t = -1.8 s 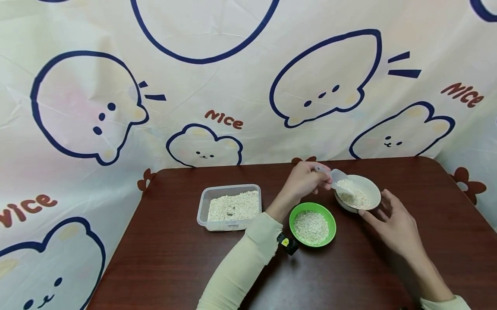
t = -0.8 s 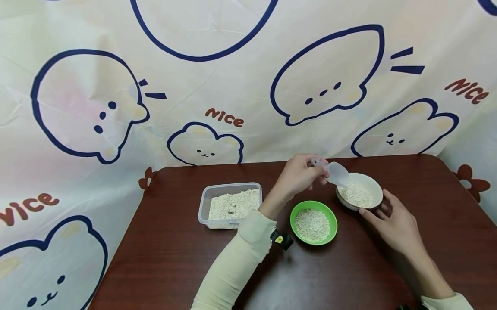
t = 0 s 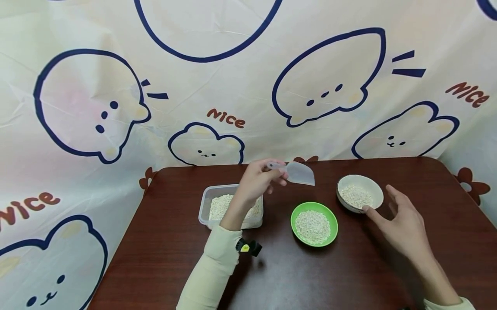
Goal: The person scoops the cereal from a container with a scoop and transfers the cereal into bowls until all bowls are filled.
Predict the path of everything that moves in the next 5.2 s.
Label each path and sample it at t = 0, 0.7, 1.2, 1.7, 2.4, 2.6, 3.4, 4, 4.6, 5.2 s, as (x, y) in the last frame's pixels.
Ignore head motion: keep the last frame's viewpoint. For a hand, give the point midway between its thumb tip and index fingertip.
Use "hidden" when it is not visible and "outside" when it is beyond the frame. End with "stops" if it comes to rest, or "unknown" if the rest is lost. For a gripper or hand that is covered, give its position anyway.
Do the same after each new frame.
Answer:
translucent plastic scoop: (297, 172) (247, 179) (222, 192) (211, 201) (217, 205) (221, 207) (239, 206) (239, 206) (233, 201) (222, 192)
left hand: (281, 168) (231, 178) (207, 188) (198, 196) (203, 203) (206, 204) (227, 204) (228, 204) (219, 199) (204, 192)
right hand: (371, 196) (340, 190) (317, 192) (285, 200) (259, 212) (255, 213) (251, 210) (252, 209) (253, 207) (255, 205)

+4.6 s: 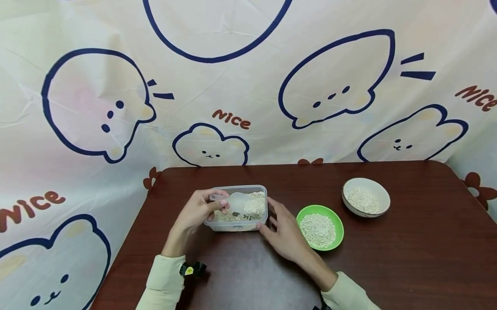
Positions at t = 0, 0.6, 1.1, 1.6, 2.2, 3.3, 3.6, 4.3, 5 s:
translucent plastic scoop: (238, 202) (226, 193) (224, 188) (242, 183) (280, 178) (340, 179) (344, 180) (344, 175) (333, 174)
left hand: (224, 200) (209, 193) (205, 189) (223, 183) (261, 178) (324, 175) (332, 177) (332, 172) (318, 169)
right hand: (257, 209) (259, 207) (267, 202) (290, 198) (327, 196) (375, 201) (375, 204) (374, 205) (380, 203)

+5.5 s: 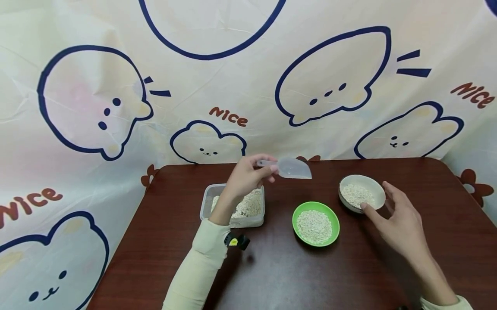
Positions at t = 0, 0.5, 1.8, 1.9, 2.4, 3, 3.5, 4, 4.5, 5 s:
translucent plastic scoop: (290, 168) (256, 174) (210, 191) (209, 192) (214, 195) (232, 198) (242, 200) (242, 200) (239, 198) (227, 192)
left hand: (273, 165) (238, 174) (195, 189) (195, 190) (202, 194) (219, 197) (229, 200) (230, 200) (224, 197) (211, 191)
right hand: (369, 192) (341, 189) (282, 199) (278, 200) (258, 210) (253, 210) (252, 207) (253, 208) (255, 207) (257, 205)

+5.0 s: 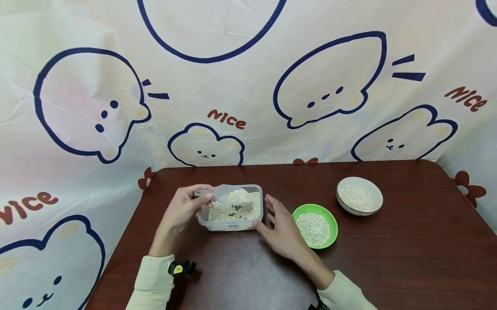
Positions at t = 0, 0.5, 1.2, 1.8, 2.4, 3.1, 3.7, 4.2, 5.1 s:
translucent plastic scoop: (225, 195) (219, 191) (239, 184) (273, 175) (306, 173) (335, 178) (337, 175) (340, 175) (289, 170)
left hand: (209, 193) (201, 191) (220, 184) (256, 175) (288, 171) (320, 174) (327, 174) (327, 172) (273, 168)
right hand: (256, 207) (258, 205) (278, 201) (320, 198) (345, 196) (369, 201) (367, 204) (368, 204) (357, 195)

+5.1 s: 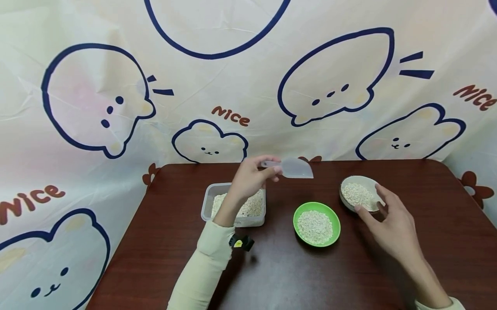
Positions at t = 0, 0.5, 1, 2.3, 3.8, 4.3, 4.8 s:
translucent plastic scoop: (293, 168) (254, 174) (224, 182) (226, 207) (240, 204) (232, 197) (223, 193)
left hand: (277, 166) (238, 174) (208, 182) (212, 204) (226, 201) (213, 194) (206, 192)
right hand: (362, 194) (328, 194) (302, 199) (255, 211) stops

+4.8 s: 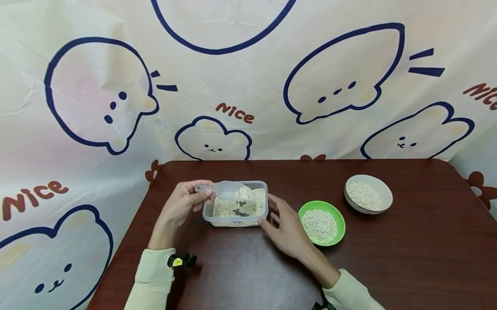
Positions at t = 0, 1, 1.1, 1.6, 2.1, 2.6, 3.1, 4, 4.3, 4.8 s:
translucent plastic scoop: (227, 191) (246, 175) (252, 174) (281, 168) (318, 169) (340, 171) (355, 178) (355, 178) (354, 177) (342, 173)
left hand: (209, 190) (226, 174) (232, 172) (262, 165) (298, 164) (323, 167) (339, 172) (343, 173) (342, 172) (328, 169)
right hand: (259, 207) (280, 197) (285, 196) (315, 191) (347, 189) (374, 193) (382, 199) (377, 202) (377, 202) (381, 200)

